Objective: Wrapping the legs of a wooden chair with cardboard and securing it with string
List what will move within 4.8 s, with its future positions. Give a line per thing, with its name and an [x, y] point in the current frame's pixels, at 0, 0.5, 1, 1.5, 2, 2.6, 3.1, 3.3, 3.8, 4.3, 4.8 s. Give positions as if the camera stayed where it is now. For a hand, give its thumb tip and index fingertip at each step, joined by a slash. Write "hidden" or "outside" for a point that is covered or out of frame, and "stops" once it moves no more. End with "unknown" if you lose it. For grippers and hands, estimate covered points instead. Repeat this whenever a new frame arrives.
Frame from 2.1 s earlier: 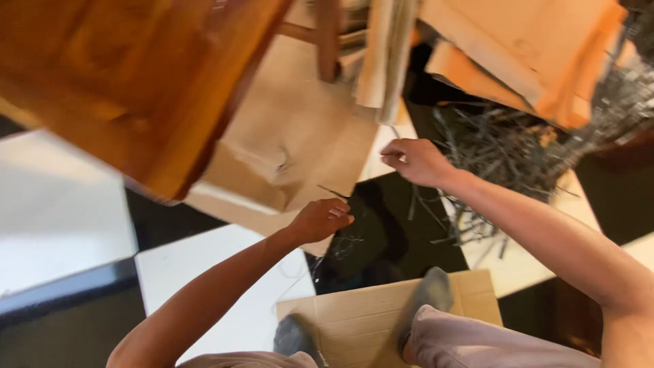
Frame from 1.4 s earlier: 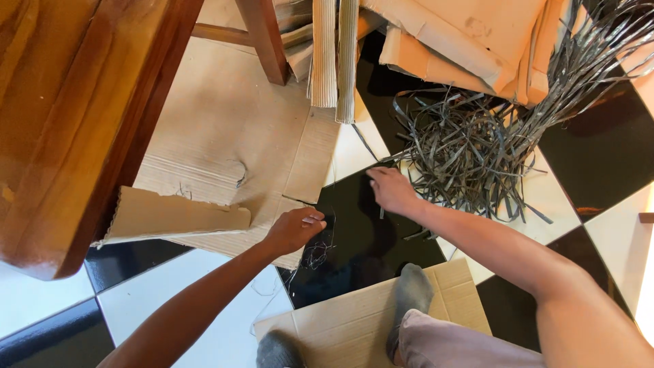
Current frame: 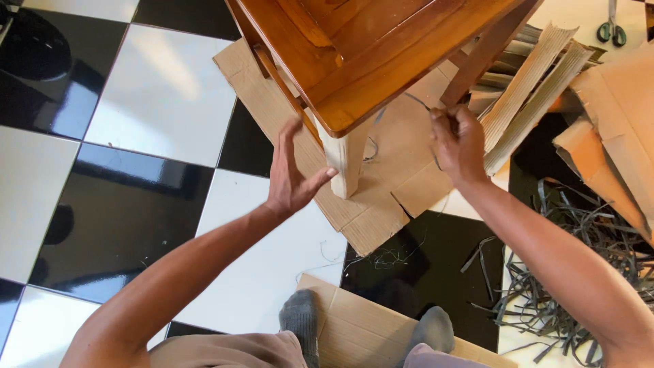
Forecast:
black plastic string piece: [426, 108] [369, 146] [360, 144] [341, 139] [357, 151] [344, 161] [341, 159] [339, 158] [340, 158] [334, 166] [336, 165]
left hand: [340, 170]/[301, 119] [369, 161]/[337, 102] [350, 173]/[329, 100] [321, 136]/[311, 133] [329, 144]/[337, 157] [343, 156]/[345, 168] [347, 164]/[351, 165] [345, 164]/[348, 163] [345, 168]/[344, 163] stops
right hand: [432, 114]/[431, 117] [358, 155]/[363, 146] [336, 155]/[368, 148] [339, 143]/[368, 126] [361, 156]/[359, 157] [344, 184]/[335, 178] [343, 171]/[352, 154] [346, 177]/[353, 153] [356, 172]/[345, 156] [355, 202]/[346, 189] [361, 193]/[352, 185]

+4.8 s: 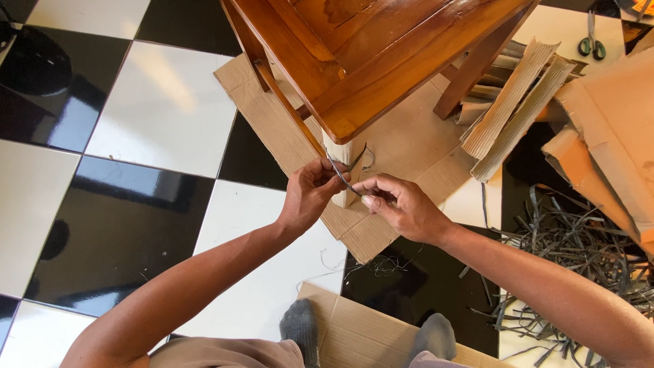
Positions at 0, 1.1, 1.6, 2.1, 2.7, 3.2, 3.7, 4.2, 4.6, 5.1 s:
left hand: [350, 178]/[344, 172] [341, 180]/[347, 168] [341, 174]/[341, 171] [343, 176]/[338, 173] [336, 170]/[335, 156] [342, 171]/[334, 177] [336, 181]/[325, 189] [325, 181]/[312, 189] [314, 164]/[305, 177] [340, 193]/[336, 194]
right hand: [366, 200]/[356, 193] [352, 176]/[354, 179] [360, 169]/[358, 168] [359, 173]/[356, 168] [354, 176]/[356, 176] [354, 175]/[354, 181] [357, 166]/[358, 165] [360, 166]/[359, 164] [366, 165]/[363, 164] [352, 179]/[337, 172]

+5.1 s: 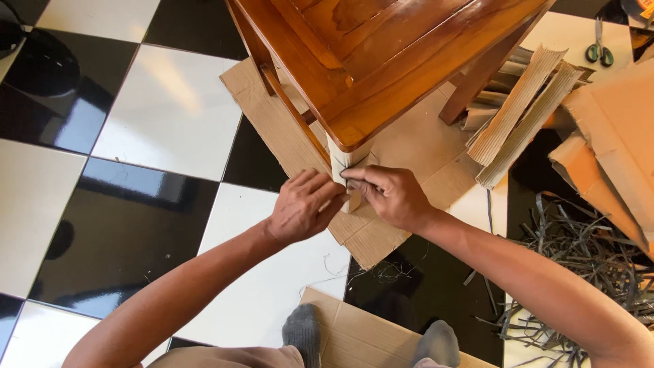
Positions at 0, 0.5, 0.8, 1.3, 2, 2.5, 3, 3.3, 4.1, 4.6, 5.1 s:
black plastic string piece: [344, 174] [345, 176] [350, 175] [350, 166] [350, 164] [351, 165] [349, 165] [350, 163] [354, 167] [365, 171] [365, 171]
left hand: [346, 194]/[342, 195] [338, 172]/[348, 171] [345, 171]/[350, 171] [347, 171]/[349, 169] [342, 174]/[342, 167] [345, 176]/[340, 174] [335, 164]/[335, 167] [338, 156]/[337, 159] [344, 177]/[319, 149] [354, 188]/[333, 148] [353, 188]/[329, 153]
right hand: [357, 180]/[343, 173] [355, 179]/[350, 178] [359, 176]/[354, 175] [359, 173]/[357, 171] [352, 182]/[346, 178] [351, 181]/[346, 174] [351, 180]/[349, 176] [359, 180]/[357, 180] [363, 201]/[361, 192] [355, 194]/[361, 172] [354, 190]/[359, 169]

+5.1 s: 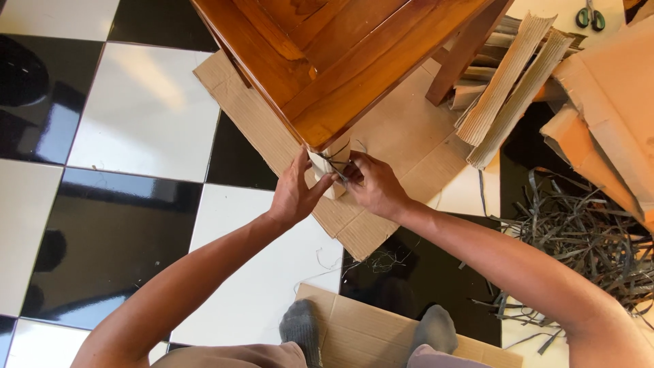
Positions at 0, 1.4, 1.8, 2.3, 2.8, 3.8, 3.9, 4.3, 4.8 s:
black plastic string piece: hidden [472, 239] [462, 237] [387, 190] [368, 194] [344, 150] [346, 154] [353, 172] [345, 187]
left hand: [337, 179]/[311, 145] [403, 263]/[399, 255] [428, 233]/[440, 210] [393, 194]/[403, 206] [336, 191]/[345, 195] [316, 155]/[315, 155] [314, 160]/[311, 167] [322, 177]/[325, 182] [335, 174]/[335, 178]
right hand: [339, 181]/[342, 159] [476, 265]/[472, 251] [459, 226]/[455, 223] [408, 192]/[394, 186] [397, 187]/[404, 192] [367, 145]/[367, 148] [374, 150]/[370, 155] [361, 185]/[358, 188] [350, 198]/[350, 205]

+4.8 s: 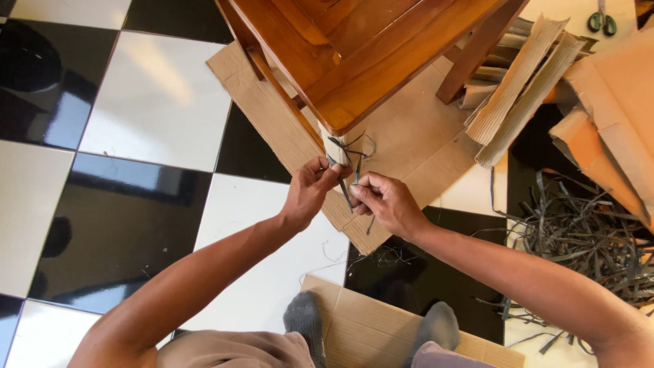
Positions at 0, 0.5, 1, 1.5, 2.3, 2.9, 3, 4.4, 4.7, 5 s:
black plastic string piece: [348, 178] [348, 188] [348, 188] [345, 185] [344, 182] [340, 178] [338, 176] [340, 172] [340, 162] [341, 161]
left hand: [339, 164]/[338, 169] [342, 169]/[338, 181] [350, 180]/[343, 191] [345, 181]/[341, 190] [347, 190]/[345, 184] [330, 170]/[335, 189] [320, 162]/[332, 177] [330, 181]/[324, 184] [317, 171]/[311, 178] [315, 169]/[309, 174]
right hand: [354, 189]/[353, 197] [345, 199]/[344, 207] [342, 202]/[342, 210] [364, 187]/[364, 183] [353, 191]/[345, 175] [348, 182]/[347, 184] [347, 181]/[346, 184] [362, 170]/[361, 170] [370, 157]/[371, 160] [366, 162]/[366, 160]

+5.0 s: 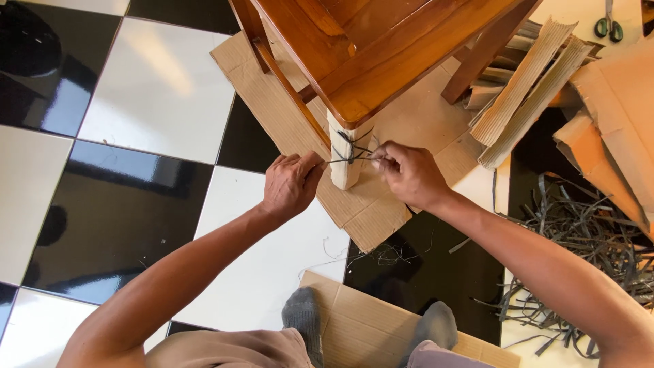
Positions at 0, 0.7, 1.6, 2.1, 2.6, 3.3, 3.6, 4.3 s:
left hand: [322, 166]/[316, 172] [336, 173]/[340, 174] [342, 170]/[346, 165] [337, 163]/[339, 164] [339, 171]/[339, 168] [328, 155]/[332, 163] [324, 154]/[328, 157] [341, 156]/[340, 155]
right hand: [374, 162]/[374, 159] [348, 176]/[342, 170] [351, 171]/[354, 168] [347, 172]/[343, 168] [346, 178]/[339, 170] [351, 173]/[350, 171] [355, 175]/[356, 172] [349, 176]/[348, 175]

